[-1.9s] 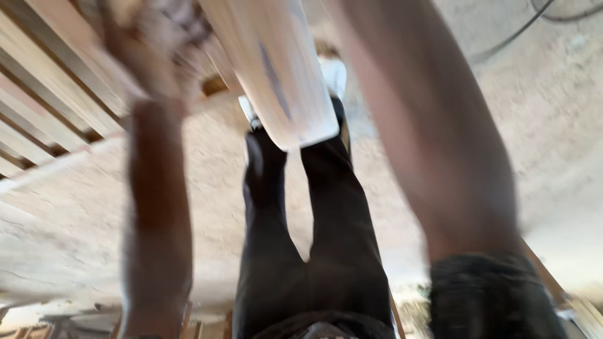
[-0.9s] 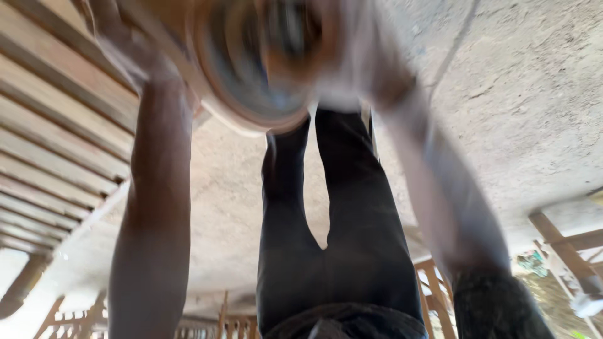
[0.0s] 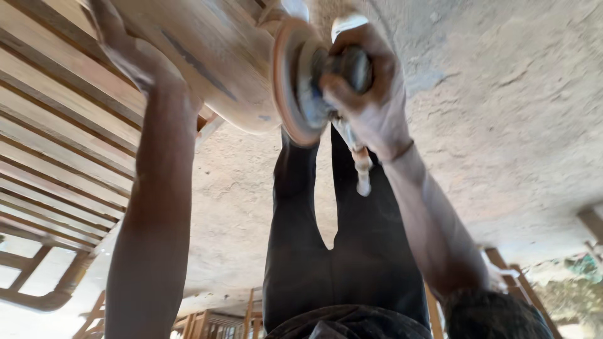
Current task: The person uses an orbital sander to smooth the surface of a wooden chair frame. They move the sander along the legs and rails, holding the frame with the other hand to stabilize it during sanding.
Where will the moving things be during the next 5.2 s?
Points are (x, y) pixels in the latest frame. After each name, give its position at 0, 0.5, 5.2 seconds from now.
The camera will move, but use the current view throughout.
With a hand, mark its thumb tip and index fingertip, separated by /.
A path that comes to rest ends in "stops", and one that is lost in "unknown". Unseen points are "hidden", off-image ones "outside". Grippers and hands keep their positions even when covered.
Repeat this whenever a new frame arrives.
orbital sander with round orange pad: (318, 80) (317, 82) (351, 117)
left hand: (99, 15)/outside (83, 18)/outside (280, 99)/(275, 62)
right hand: (325, 69)/(332, 69) (317, 59)/(326, 65) (343, 111)/(356, 94)

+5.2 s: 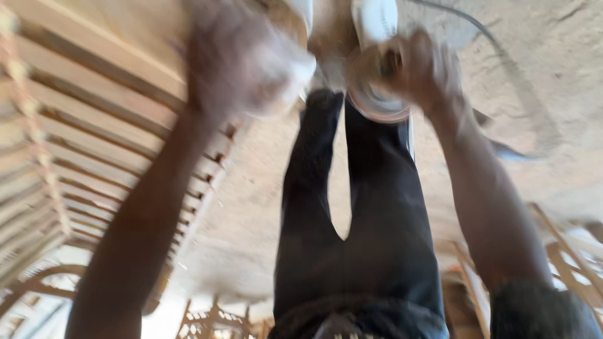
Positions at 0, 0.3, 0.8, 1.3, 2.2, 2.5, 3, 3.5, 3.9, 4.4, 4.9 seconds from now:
orbital sander with round orange pad: (382, 80) (385, 142) (368, 144) (404, 125) (394, 132) (396, 131) (381, 133) (394, 136) (427, 86) (327, 76) (274, 152)
left hand: (294, 69)/(280, 26) (285, 78)/(290, 49) (255, 110)/(250, 62) (259, 92)/(232, 31) (306, 134)/(310, 107) (284, 104)/(277, 68) (280, 120)/(288, 93) (299, 76)/(256, 16) (324, 44)/outside (450, 161)/(314, 144) (301, 150)/(280, 170)
right hand: (371, 75)/(383, 51) (385, 150)/(394, 125) (365, 155)/(372, 129) (400, 139)/(408, 112) (391, 149)/(397, 122) (393, 146)/(401, 120) (379, 151)/(384, 124) (397, 155)/(402, 118) (438, 115)/(440, 65) (363, 96)/(348, 19) (305, 166)/(281, 148)

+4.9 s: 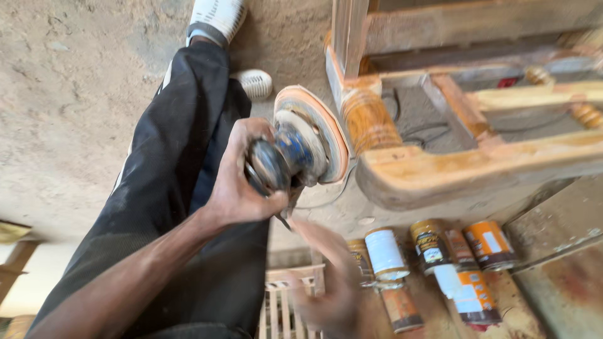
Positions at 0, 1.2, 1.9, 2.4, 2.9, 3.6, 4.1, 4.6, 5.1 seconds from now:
orbital sander with round orange pad: (294, 151) (377, 138) (396, 136) (365, 169) (358, 178) (404, 149) (391, 139) (394, 133) (404, 145)
left hand: (281, 187)/(269, 139) (385, 160)/(369, 116) (397, 139)/(407, 88) (365, 179)/(350, 147) (364, 186)/(348, 152) (444, 149)/(464, 102) (409, 141)/(442, 107) (405, 128)/(422, 105) (411, 138)/(431, 116)
right hand: (308, 268)/(318, 234) (602, 111)/(595, 96) (583, 121)/(582, 105) outside outside (586, 128)/(593, 114) (571, 137)/(586, 116) (571, 142)/(592, 115) (573, 142)/(596, 114)

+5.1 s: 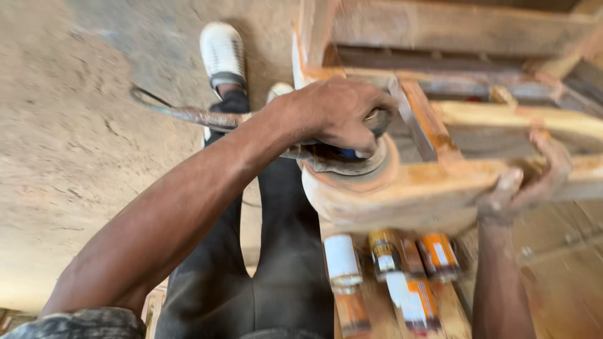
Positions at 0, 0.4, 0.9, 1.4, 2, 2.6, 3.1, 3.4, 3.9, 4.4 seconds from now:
orbital sander with round orange pad: (353, 151) (348, 137) (313, 197) (333, 157) (312, 154) (327, 156) (363, 162) (337, 175) (321, 184) (360, 159)
left hand: (360, 143)/(385, 122) (348, 144)/(374, 89) (312, 211)/(298, 178) (318, 168)/(335, 114) (300, 169)/(298, 123) (310, 177)/(322, 126) (367, 161)/(394, 110) (333, 197)/(329, 151) (319, 204)/(309, 164) (369, 149)/(390, 106)
right hand: (520, 167)/(543, 141) (520, 157)/(543, 135) (532, 146)/(556, 125) (523, 155)/(548, 136) (535, 153)/(557, 135) (523, 154)/(540, 136) (518, 158)/(532, 142) (515, 150)/(533, 131) (516, 151)/(528, 134) (486, 151)/(504, 137)

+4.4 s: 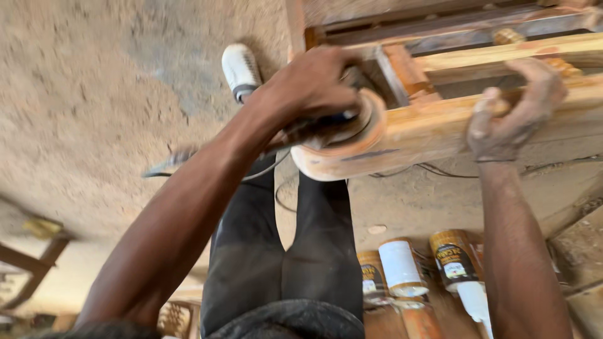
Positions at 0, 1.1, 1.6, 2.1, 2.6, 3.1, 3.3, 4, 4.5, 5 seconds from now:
orbital sander with round orange pad: (344, 118) (323, 117) (299, 121) (295, 160) (314, 124) (309, 119) (400, 129) (313, 146) (336, 138) (288, 114)
left hand: (347, 103)/(366, 62) (324, 130)/(310, 88) (295, 141)/(276, 108) (307, 172)/(278, 152) (311, 125)/(302, 77) (314, 140)/(305, 90) (385, 113)/(404, 62) (324, 169)/(311, 134) (323, 152)/(330, 110) (282, 123)/(275, 86)
right hand: (491, 90)/(511, 70) (490, 83)/(510, 60) (488, 84)/(504, 65) (503, 75)/(516, 59) (486, 84)/(504, 66) (485, 84)/(500, 68) (493, 79)/(503, 61) (484, 88)/(494, 72) (485, 90)/(493, 72) (506, 81)/(505, 69)

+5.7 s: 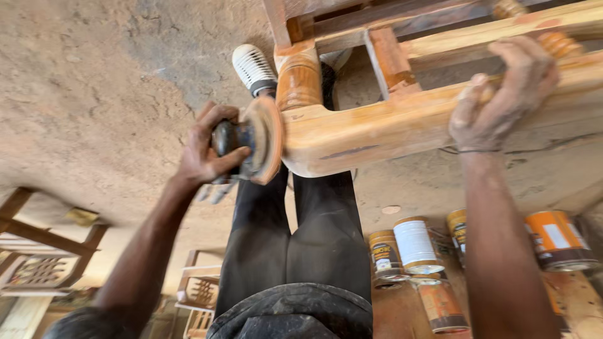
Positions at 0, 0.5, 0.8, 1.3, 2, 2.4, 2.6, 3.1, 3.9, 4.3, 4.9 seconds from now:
orbital sander with round orange pad: (247, 139) (337, 106) (257, 142) (305, 105) (360, 120) (351, 83) (412, 77) (437, 69) (416, 113) (313, 130) (343, 138)
left hand: (246, 148)/(238, 110) (339, 116)/(348, 71) (250, 166)/(262, 123) (304, 108)/(326, 81) (356, 121)/(370, 91) (359, 79)/(366, 47) (399, 83)/(411, 54) (431, 72)/(440, 41) (415, 119)/(443, 78) (315, 137)/(328, 110) (350, 139)/(358, 116)
right hand: (480, 73)/(493, 50) (517, 81)/(554, 67) (516, 108)/(508, 100) (529, 126)/(503, 108) (538, 150)/(530, 129) (529, 151)/(524, 132) (542, 150)/(534, 125) (548, 143)/(531, 114) (549, 135)/(532, 111) (534, 144)/(521, 123) (524, 141)/(514, 119)

